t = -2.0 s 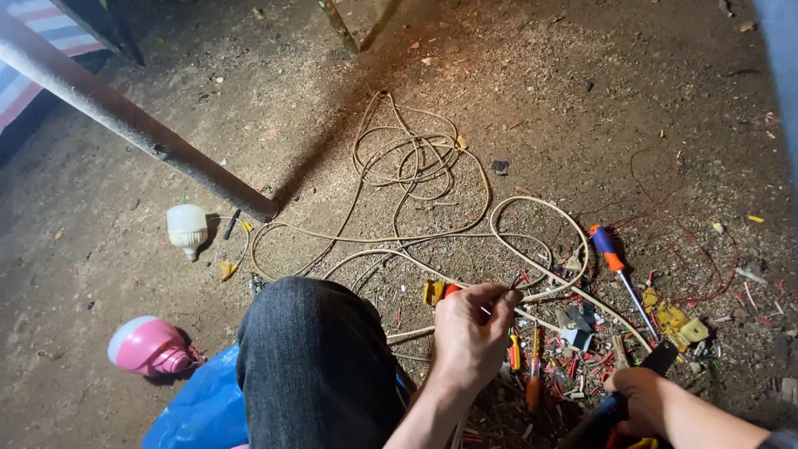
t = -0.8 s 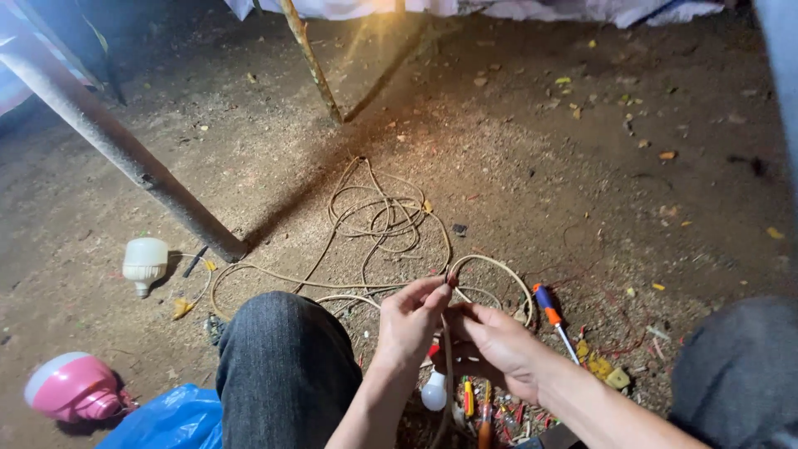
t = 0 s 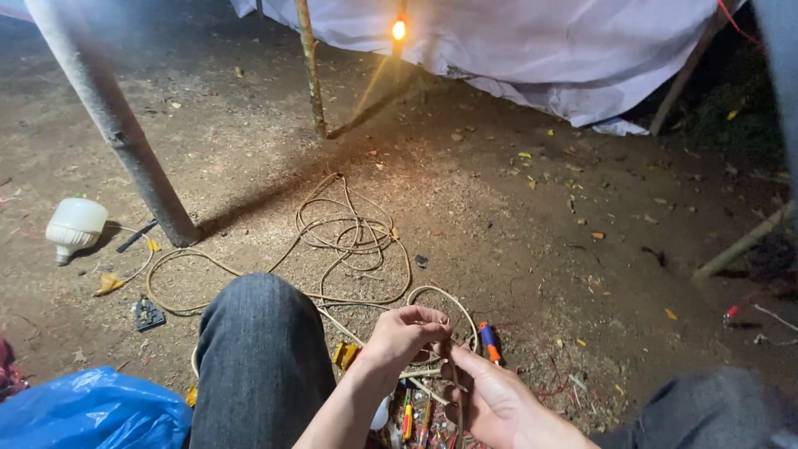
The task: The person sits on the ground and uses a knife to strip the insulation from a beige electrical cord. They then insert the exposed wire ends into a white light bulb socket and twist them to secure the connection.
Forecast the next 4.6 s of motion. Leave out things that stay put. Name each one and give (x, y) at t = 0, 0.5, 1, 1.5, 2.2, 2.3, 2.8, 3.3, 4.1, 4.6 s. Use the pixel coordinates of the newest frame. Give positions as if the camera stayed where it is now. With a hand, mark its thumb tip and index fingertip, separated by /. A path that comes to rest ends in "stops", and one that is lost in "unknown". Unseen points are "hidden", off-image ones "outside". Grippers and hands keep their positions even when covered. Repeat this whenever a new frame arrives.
beige electrical cord: (454, 372) (462, 404) (455, 399) (459, 401) (469, 413) (469, 415) (472, 416) (467, 404) (457, 395) (454, 391)
left hand: (443, 330)/(445, 327) (444, 356)/(441, 355) (443, 353)/(441, 336) (446, 351)/(436, 332) (443, 367)/(433, 358) (441, 367)/(436, 364) (404, 408)/(395, 409) (389, 416)/(388, 412) (376, 388)/(368, 396) outside
right hand: (455, 348)/(448, 355) (455, 374)/(450, 380) (452, 374)/(446, 383) (453, 373)/(450, 382) (461, 383)/(464, 404) (461, 381)/(460, 399) (473, 376)/(467, 385) (470, 371)/(463, 378) (461, 365)/(453, 372) (456, 360)/(447, 368)

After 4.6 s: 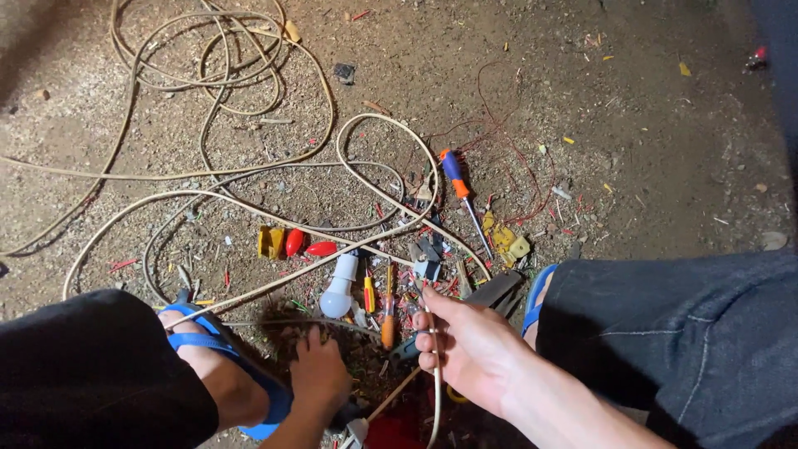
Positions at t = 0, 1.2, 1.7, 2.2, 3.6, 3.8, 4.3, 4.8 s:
beige electrical cord: (435, 343) (443, 336) (445, 331) (449, 327) (478, 324) (476, 321) (475, 329) (482, 333)
small white socket cap: (357, 430) (380, 437) (341, 403) (335, 383) (344, 336) (318, 338) outside (422, 401)
left hand: (334, 370)/(331, 357) (379, 439)/(378, 418) (361, 384)/(376, 381) (352, 377)/(368, 365) (350, 303)/(348, 310) (339, 295)/(331, 300) (435, 378)/(433, 370) (426, 309)/(435, 330)
right hand: (430, 291)/(419, 305) (440, 289)/(432, 300) (440, 279)/(429, 289) (445, 275)/(436, 288) (467, 252)/(453, 270) (472, 257)/(456, 271) (482, 279)/(460, 287) (488, 286)/(475, 285)

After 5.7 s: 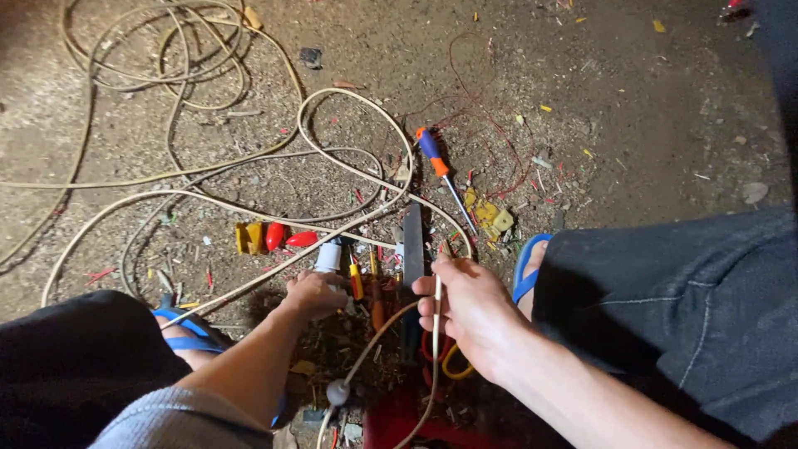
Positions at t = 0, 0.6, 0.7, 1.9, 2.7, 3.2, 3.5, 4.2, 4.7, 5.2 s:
beige electrical cord: (438, 312) (416, 310) (414, 307) outside (423, 407) (419, 398) (416, 391) (417, 389) (422, 381) (417, 368)
small white bulb with white socket: (328, 266) (348, 266) (353, 236) (244, 210) (268, 220) (275, 223) (276, 224) (282, 213) (289, 216) (289, 220)
left hand: (335, 302)/(346, 287) (359, 276)/(360, 262) (345, 228)/(352, 245) (231, 184)/(281, 207) (276, 210)/(287, 246) (282, 205)/(291, 236) (281, 206)/(291, 235) (286, 213)/(296, 231) (282, 218)/(300, 235) (273, 209)/(304, 234)
right hand: (443, 258)/(427, 270) (415, 256)/(405, 267) (411, 241)/(406, 255) (301, 324)/(290, 334) (316, 287)/(335, 297) (324, 285)/(343, 295) (332, 276)/(342, 286) (335, 273)/(348, 280) (352, 261)/(362, 266) (348, 259)/(361, 265)

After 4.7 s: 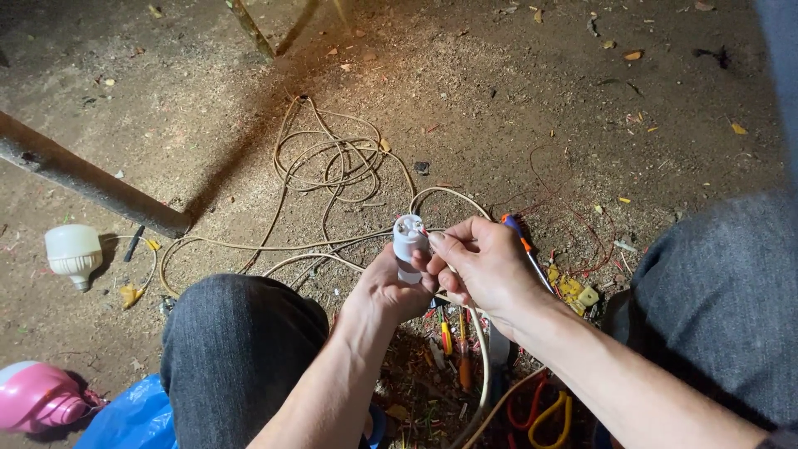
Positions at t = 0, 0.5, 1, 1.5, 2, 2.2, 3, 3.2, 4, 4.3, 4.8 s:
beige electrical cord: (474, 314) (473, 312) (475, 311) (468, 308) (464, 309) (464, 312) (477, 319) (470, 323) (462, 324) stops
small white bulb with white socket: (409, 244) (409, 246) (408, 247) (409, 245) (408, 248) (408, 248) (411, 249) (413, 251) (416, 256) stops
left hand: (406, 238)/(415, 246) (402, 232)/(417, 245) (397, 230)/(416, 249) (388, 227)/(413, 248) (393, 223)/(416, 247) (395, 223)/(416, 249) (400, 225)/(416, 251) (394, 226)/(421, 255) (391, 232)/(422, 257) (398, 241)/(425, 261) (394, 240)/(418, 264)
right hand: (438, 234)/(444, 244) (437, 238)/(444, 248) (439, 237)/(447, 247) (437, 240)/(445, 249) (431, 253)/(442, 257) (427, 254)/(435, 266) (427, 265)/(436, 269) (426, 260)/(431, 271) (425, 254)/(433, 268) (426, 255)/(428, 267) (429, 260)/(429, 272)

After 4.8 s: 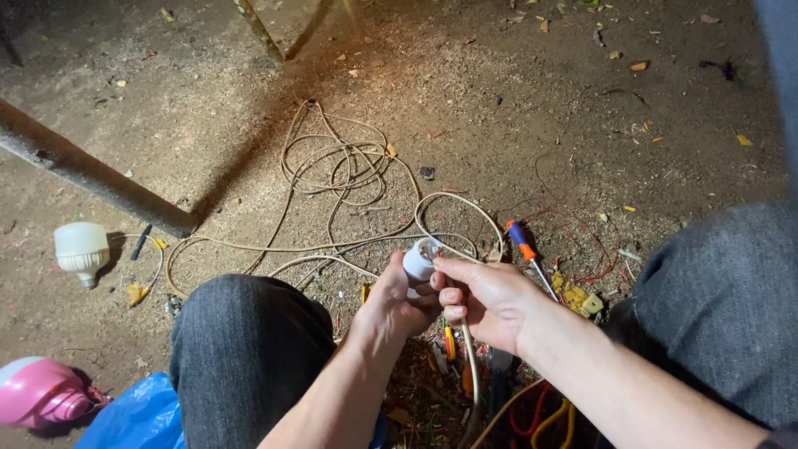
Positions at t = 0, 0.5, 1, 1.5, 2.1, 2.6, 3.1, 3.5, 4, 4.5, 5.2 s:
beige electrical cord: (465, 326) (462, 324) (464, 324) (459, 326) (466, 323) (481, 303) (484, 310) (490, 327) (505, 339) (504, 334) (501, 340)
small white bulb with white socket: (420, 262) (419, 263) (417, 262) (419, 264) (399, 264) (409, 300) (413, 324) (414, 332) (404, 349) (404, 337) (413, 342)
left hand: (400, 241)/(423, 264) (401, 245)/(419, 263) (397, 242)/(416, 258) (402, 242)/(419, 261) (374, 238)/(388, 262) (419, 227)/(418, 232) (432, 254)/(428, 258) (432, 264)/(428, 270) (426, 286)/(421, 296) (426, 275)/(424, 282) (433, 281)/(436, 288)
right hand: (434, 260)/(434, 273) (434, 263)/(431, 274) (433, 262)/(432, 271) (437, 268)/(430, 280) (433, 254)/(430, 267) (452, 235)/(460, 247) (449, 251)/(458, 262) (449, 267)/(453, 273) (455, 293)/(453, 297) (460, 275)/(461, 282) (454, 289)/(453, 294)

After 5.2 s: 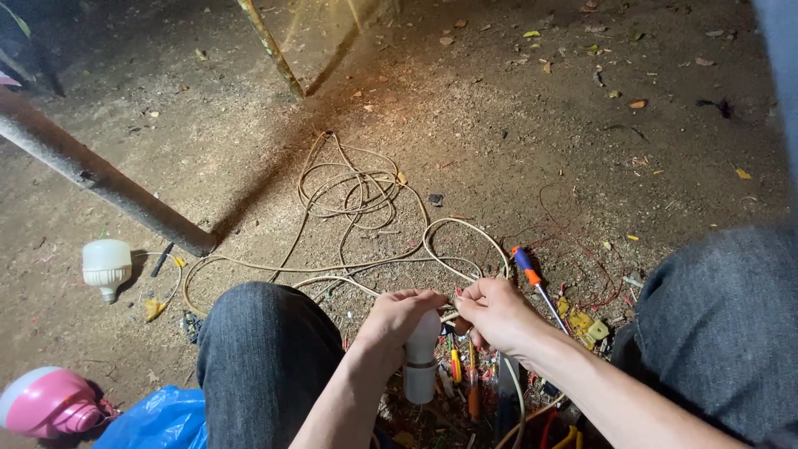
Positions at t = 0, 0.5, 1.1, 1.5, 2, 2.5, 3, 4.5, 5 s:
beige electrical cord: (505, 357) (504, 355) (514, 357) (512, 352) (522, 358) (522, 359) (512, 350) stops
small white bulb with white socket: (420, 357) (411, 359) (421, 366) (400, 365) (417, 371) (429, 374) hidden hidden hidden
left hand: (440, 298)/(443, 305) (442, 303)/(443, 308) (443, 302)/(440, 315) (451, 301)/(454, 295) (446, 307)/(448, 325) (440, 307)/(445, 321) (449, 307)/(455, 291) (452, 294)/(453, 289) (455, 301)/(456, 298)
right hand: (460, 306)/(460, 311) (459, 301)/(462, 304) (461, 307)/(459, 309) (466, 299)/(465, 308) (466, 315)/(464, 317) (460, 314)/(460, 317) (469, 297)/(472, 302) stops

